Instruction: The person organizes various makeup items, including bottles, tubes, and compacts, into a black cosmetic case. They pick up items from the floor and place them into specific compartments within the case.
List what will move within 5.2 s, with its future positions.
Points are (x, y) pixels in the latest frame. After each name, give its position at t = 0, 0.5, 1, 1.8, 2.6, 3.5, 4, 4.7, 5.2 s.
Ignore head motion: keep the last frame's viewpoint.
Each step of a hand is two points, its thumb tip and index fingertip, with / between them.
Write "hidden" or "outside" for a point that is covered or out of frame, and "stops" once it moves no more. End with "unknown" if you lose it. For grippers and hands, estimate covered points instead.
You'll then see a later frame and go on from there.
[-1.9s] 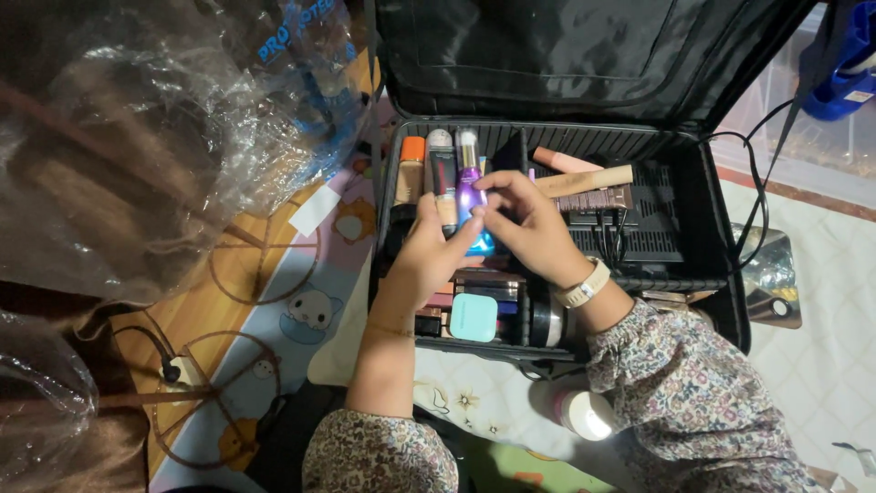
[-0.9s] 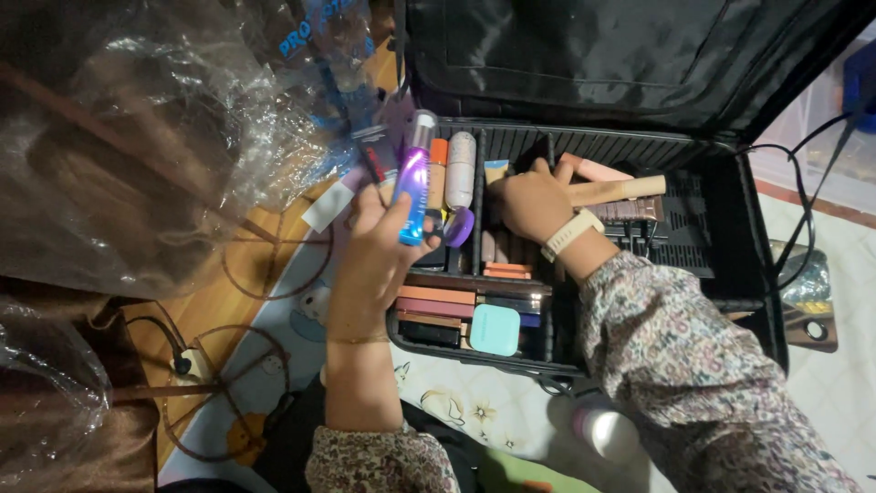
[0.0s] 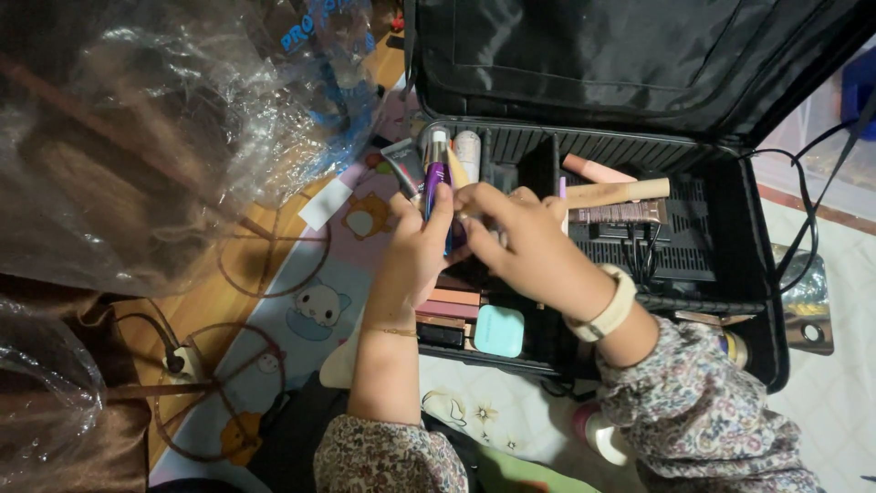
purple and blue metallic bottle: (437, 186) (405, 184) (409, 181) (432, 183) (400, 178) (411, 176) (422, 178) (422, 175) (403, 177)
dark gray tube with red lettering: (405, 168) (375, 164) (378, 160) (401, 159) (369, 158) (377, 156) (391, 158) (388, 155) (370, 157)
beige tube with blue cap: (458, 178) (430, 204) (436, 202) (458, 207) (428, 199) (438, 199) (448, 203) (449, 202) (432, 199)
round purple jar: (467, 225) (467, 225) (493, 222) (540, 219) (614, 261) stops
black square compact: hidden hidden hidden hidden hidden (484, 224) (545, 192) hidden hidden
left hand: (443, 186)/(429, 193) (421, 191)/(398, 185) (431, 193)/(403, 179) (455, 198)/(424, 182) (420, 190)/(395, 181) (433, 190)/(406, 176) (442, 194)/(414, 177) (441, 195)/(413, 178) (428, 190)/(399, 178)
right hand: (471, 228)/(456, 204) (491, 227)/(481, 199) (474, 241)/(476, 235) (534, 242)/(543, 202) (479, 239)/(482, 221) (484, 214)/(503, 195) (554, 188)/(556, 173) (525, 206)/(523, 206) (469, 201)/(479, 192)

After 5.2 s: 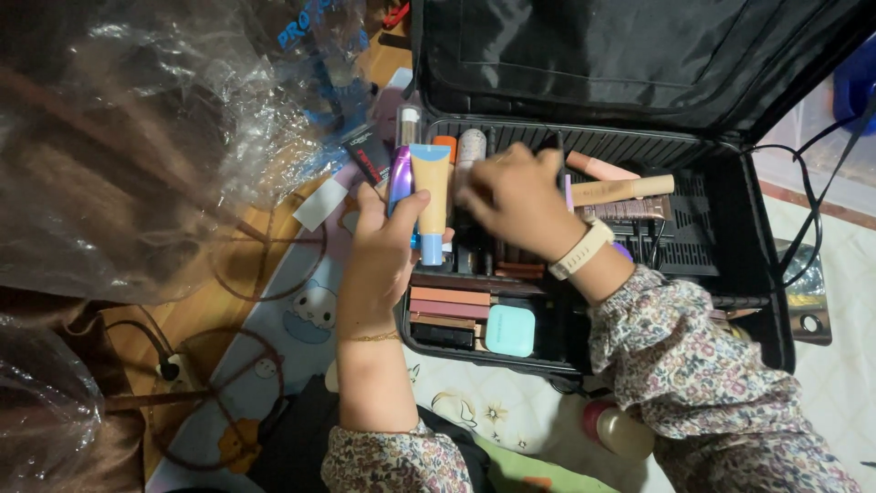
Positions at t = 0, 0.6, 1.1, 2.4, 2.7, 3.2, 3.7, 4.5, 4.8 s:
black square compact: hidden hidden hidden hidden (472, 236) (515, 202) stops
right hand: (466, 199)/(476, 190) (514, 206)/(511, 178) (525, 180)/(518, 172) (471, 257)/(471, 243) (483, 259)/(488, 222) (539, 225)/(524, 181) (539, 218)/(526, 189) (528, 184)/(525, 169) (498, 209)/(490, 202)

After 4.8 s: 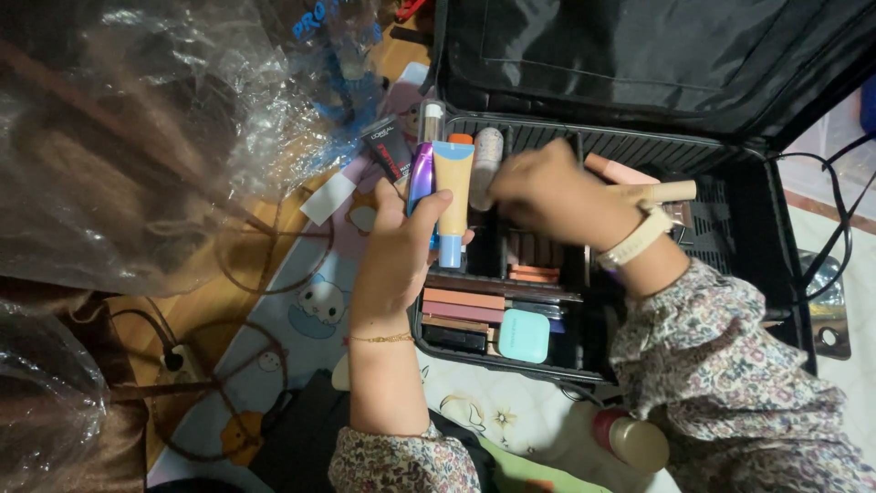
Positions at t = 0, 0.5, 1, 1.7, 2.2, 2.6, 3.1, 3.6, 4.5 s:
purple and blue metallic bottle: (423, 171) (418, 175) (422, 169) (431, 169) (431, 169) (432, 171) (423, 173) (429, 171) (460, 196)
dark gray tube with red lettering: (389, 151) (384, 155) (389, 149) (399, 150) (398, 150) (396, 152) (389, 155) (395, 152) (435, 168)
beige tube with blue cap: (452, 197) (448, 200) (451, 196) (459, 198) (459, 198) (459, 200) (451, 200) (456, 200) (474, 224)
round black compact: hidden hidden (495, 218) (562, 191) hidden hidden hidden hidden hidden
left hand: (447, 191)/(416, 176) (449, 192)/(412, 176) (448, 191)/(426, 175) (457, 192)/(433, 177) (454, 191)/(433, 178) (457, 192)/(433, 180) (451, 191)/(426, 178) (452, 198)/(426, 179) (472, 222)/(438, 195)
right hand: (510, 212)/(503, 205) (469, 250)/(454, 254) (514, 244)/(497, 198) (564, 221)/(568, 171) (543, 232)/(545, 201) (544, 223)/(545, 192) (530, 179)/(541, 165) (550, 172)/(560, 150) (495, 203)/(495, 179)

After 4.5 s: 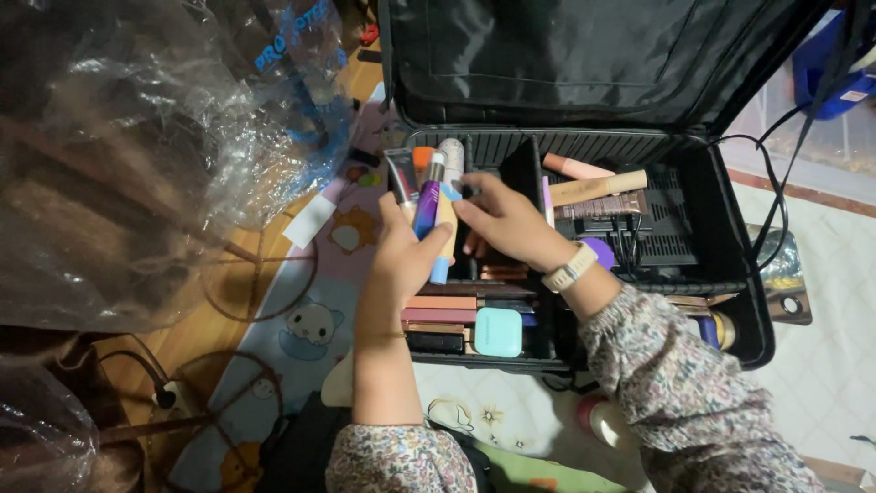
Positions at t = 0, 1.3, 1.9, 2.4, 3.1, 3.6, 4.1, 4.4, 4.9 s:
purple and blue metallic bottle: (428, 203) (433, 219) (433, 216) (436, 215) (444, 213) (453, 214) (452, 218) (443, 215) (441, 218)
dark gray tube with red lettering: (401, 178) (416, 208) hidden hidden (419, 204) (422, 207) (426, 209) hidden hidden
beige tube with blue cap: (445, 229) (450, 243) (454, 238) (456, 239) (457, 231) (466, 232) (467, 233) (459, 232) (459, 234)
pale pink rounded bottle: (452, 164) (452, 164) (448, 177) (447, 168) (657, 210) (705, 235) (689, 242) (673, 243) (673, 243)
left hand: (442, 226)/(408, 203) (418, 226)/(407, 210) (444, 241)/(404, 186) (431, 249)/(418, 186) (457, 237)/(439, 199) (460, 230)/(437, 184) (436, 224)/(411, 188) (456, 239)/(413, 194) (446, 238)/(416, 187)
right hand: (463, 206)/(462, 184) (457, 221)/(455, 217) (453, 166)/(450, 136) (441, 175)/(451, 135) (645, 201)/(646, 161) (688, 212)/(686, 184) (667, 216)/(672, 201) (633, 182)/(635, 171) (439, 169)/(434, 179)

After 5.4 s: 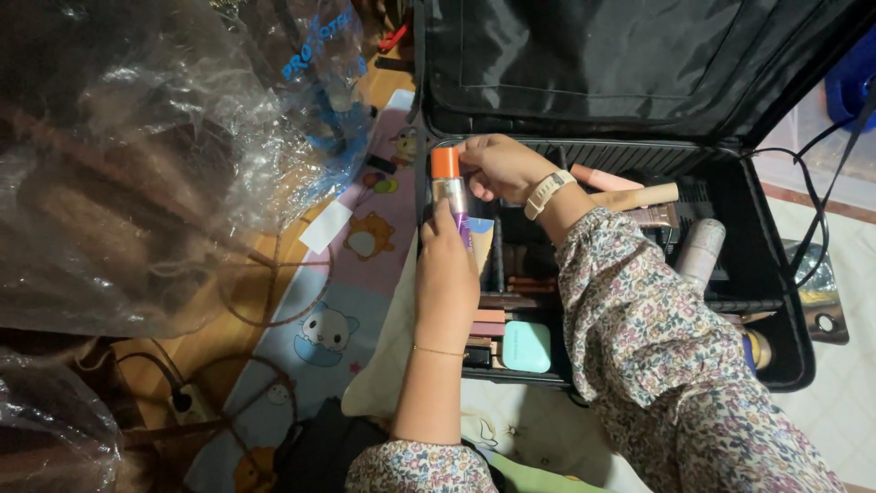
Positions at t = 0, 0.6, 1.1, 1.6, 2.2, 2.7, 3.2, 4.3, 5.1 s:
purple and blue metallic bottle: (463, 227) (472, 234) (470, 235) (470, 230) (470, 233) (476, 235) (477, 234) (504, 235) (517, 242)
foundation bottle with orange cap: (445, 177) (441, 192) (444, 191) (444, 189) (445, 190) (449, 188) (449, 194) (459, 200) (479, 199)
yellow and white spray bottle: hidden hidden hidden hidden hidden (435, 199) (455, 152) (665, 246) (696, 247)
left hand: (464, 244)/(442, 203) (471, 256)/(462, 209) (467, 257)/(462, 215) (458, 257)/(462, 210) (462, 255)/(464, 206) (473, 257)/(475, 205) (472, 255)/(477, 210) (468, 250)/(469, 212) (468, 241)/(473, 201)
right hand: (463, 153)/(452, 160) (448, 176)/(450, 181) (467, 184)/(455, 185) (459, 172)/(457, 178) (464, 165)/(447, 177) (450, 160)/(434, 158) (455, 140)/(451, 127) (697, 197)/(695, 187) (704, 222)/(722, 179)

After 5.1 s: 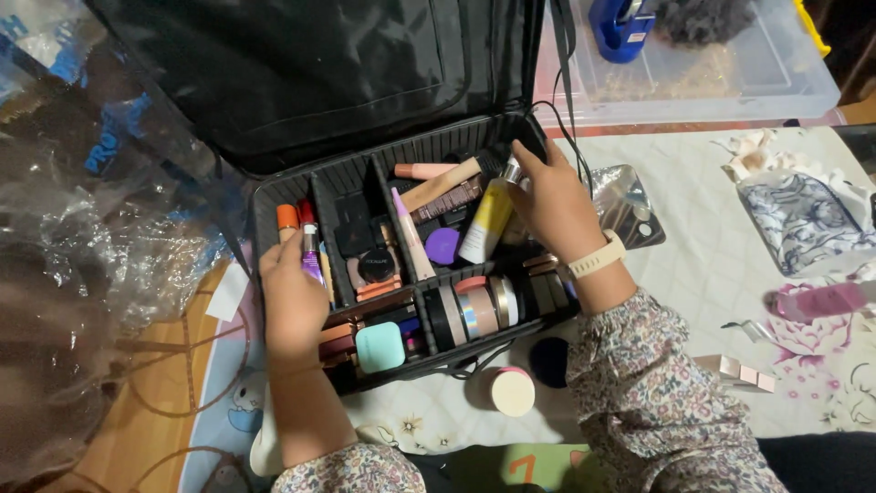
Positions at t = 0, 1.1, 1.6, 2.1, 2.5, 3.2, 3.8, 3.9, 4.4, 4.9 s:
purple and blue metallic bottle: (312, 266) (265, 278) (267, 244) (232, 253) stops
beige tube with blue cap: (327, 273) (327, 273) (327, 273) (319, 279) (294, 232) (266, 211) (266, 211) (266, 211) hidden hidden
foundation bottle with orange cap: (289, 230) (231, 249) (231, 249) (231, 249) (231, 249) (231, 249) hidden hidden hidden (228, 235)
yellow and white spray bottle: (490, 216) (389, 236) stops
left hand: (304, 270)/(300, 230) (303, 293)/(291, 291) (281, 298)/(268, 271) (290, 290)/(292, 262) (262, 295)/(263, 267) (212, 288)/(227, 276) (220, 289)/(237, 276) (225, 290)/(245, 276) (248, 294)/(267, 282) (242, 265)/(281, 252)
right hand: (510, 188)/(513, 144) (308, 242)/(303, 232) (285, 200)/(283, 179) (319, 261)/(318, 264) (290, 203)/(294, 200) (297, 289)/(294, 297) (292, 261)/(274, 209) (297, 250)/(271, 202) (304, 280)/(282, 202) (283, 270)/(227, 168)

